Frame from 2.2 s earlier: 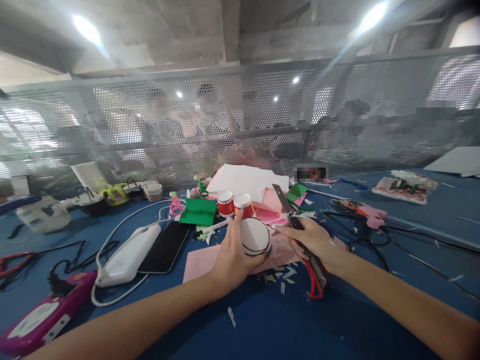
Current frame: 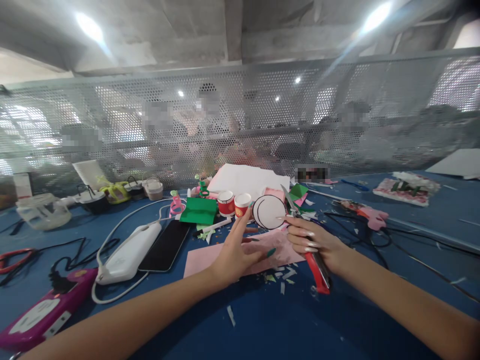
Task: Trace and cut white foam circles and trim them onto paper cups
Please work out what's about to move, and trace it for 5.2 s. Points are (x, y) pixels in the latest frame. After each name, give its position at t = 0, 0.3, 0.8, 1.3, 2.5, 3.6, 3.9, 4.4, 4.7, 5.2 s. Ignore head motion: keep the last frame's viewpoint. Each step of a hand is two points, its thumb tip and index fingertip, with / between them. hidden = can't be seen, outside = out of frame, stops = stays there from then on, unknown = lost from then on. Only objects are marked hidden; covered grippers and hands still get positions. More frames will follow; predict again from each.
white foam circle with black traced lines: (269, 212) (264, 221) (264, 221) (259, 227) (244, 230) (247, 234) (250, 237) (246, 232) stops
red and black utility knife: (311, 254) (310, 258) (306, 252) hidden (291, 246) (292, 255) (289, 257) (290, 250) (289, 250) (290, 255)
left hand: (269, 251)/(252, 208) (262, 237)/(257, 213) (256, 230)/(252, 216) (261, 245)/(253, 209) (244, 248)/(249, 210) (245, 253)/(260, 219) (247, 258)/(264, 223) (242, 250)/(254, 218) (243, 251)/(255, 217) (246, 254)/(262, 219)
right hand: (282, 219)/(304, 233) (280, 228)/(300, 242) (278, 226)/(297, 241) unknown

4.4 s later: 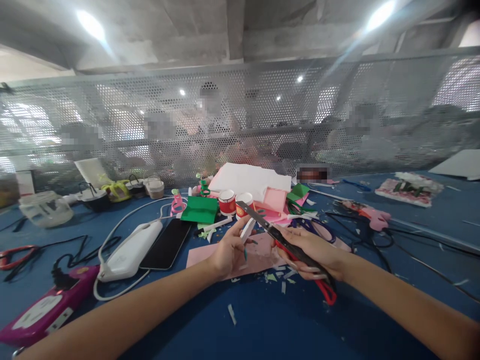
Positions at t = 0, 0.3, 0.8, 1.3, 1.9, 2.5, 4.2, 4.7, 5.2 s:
left hand: (243, 249)/(255, 217) (244, 249)/(257, 216) (247, 253)/(263, 218) (249, 257)/(267, 221) (246, 252)/(258, 218) (250, 257)/(266, 219) unknown

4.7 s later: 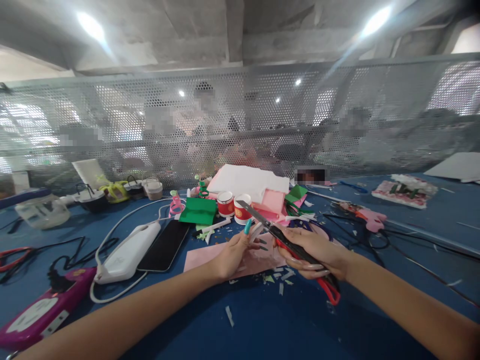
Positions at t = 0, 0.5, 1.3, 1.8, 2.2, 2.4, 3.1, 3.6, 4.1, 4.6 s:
white foam circle with black traced lines: (254, 230) (252, 230) (257, 237) (255, 239) stops
left hand: (246, 231)/(259, 237) (246, 228)/(256, 233) (260, 256)/(265, 223) (253, 239)/(263, 224) (250, 245)/(265, 226) (250, 251)/(265, 223) (245, 255)/(262, 226) (243, 254)/(262, 226) (243, 252)/(260, 225) (248, 259)/(270, 227)
right hand: (276, 227)/(275, 245) (275, 229)/(275, 248) (275, 231)/(276, 250) (276, 230)/(276, 246) (275, 227)/(274, 246) (276, 227)/(276, 246) (275, 233)/(274, 249) (274, 234)/(276, 253) (275, 233)/(274, 251) (273, 234)/(278, 255)

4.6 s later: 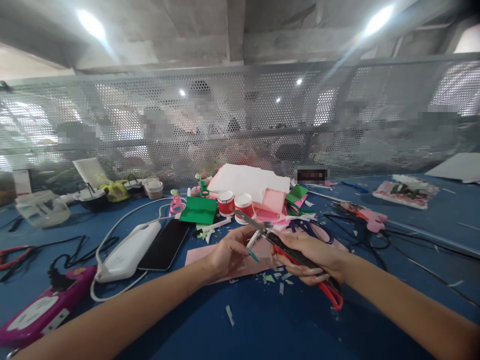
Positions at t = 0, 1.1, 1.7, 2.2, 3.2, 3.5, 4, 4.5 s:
left hand: (248, 259)/(270, 227) (249, 247)/(265, 220) (249, 252)/(265, 225) (248, 252)/(264, 227) (258, 247)/(267, 224) stops

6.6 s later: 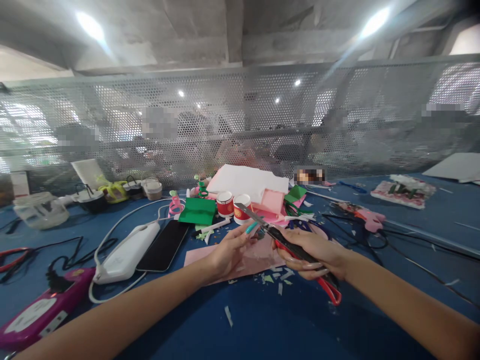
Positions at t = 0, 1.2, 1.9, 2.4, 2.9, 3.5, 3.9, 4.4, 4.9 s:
left hand: (252, 234)/(259, 225) (244, 226)/(261, 229) (243, 226)/(258, 228) (248, 230)/(260, 231) (240, 222)/(262, 226) (243, 229)/(263, 232) (241, 224)/(259, 226) (242, 227)/(260, 231) (243, 230)/(260, 232)
right hand: (276, 227)/(277, 251) (276, 227)/(284, 253) (274, 229)/(282, 254) (274, 230)/(276, 250) (276, 226)/(275, 249) (275, 227)/(289, 252) (275, 227)/(287, 252) stops

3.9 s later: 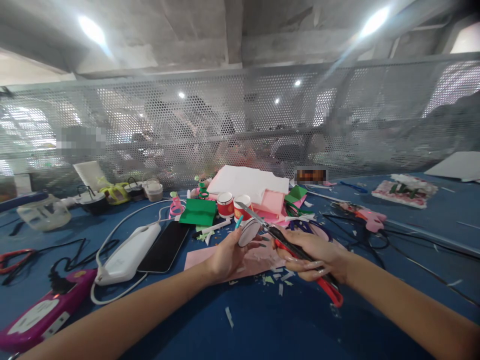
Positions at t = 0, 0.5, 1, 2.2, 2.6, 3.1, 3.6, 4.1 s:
red and black utility knife: (292, 249) (292, 249) (292, 250) (291, 250) (291, 250) (290, 251) (290, 249) (297, 235)
left hand: (241, 225)/(260, 227) (242, 228)/(261, 231) (244, 231)/(260, 233) (245, 231)/(259, 234) (249, 233)/(262, 237) (248, 233)/(260, 237) unknown
right hand: (276, 228)/(287, 253) (275, 228)/(284, 253) (275, 229)/(286, 256) (276, 229)/(285, 256) (276, 230)/(285, 255) (274, 230)/(278, 254) (275, 228)/(278, 252) (284, 215)/(290, 239)

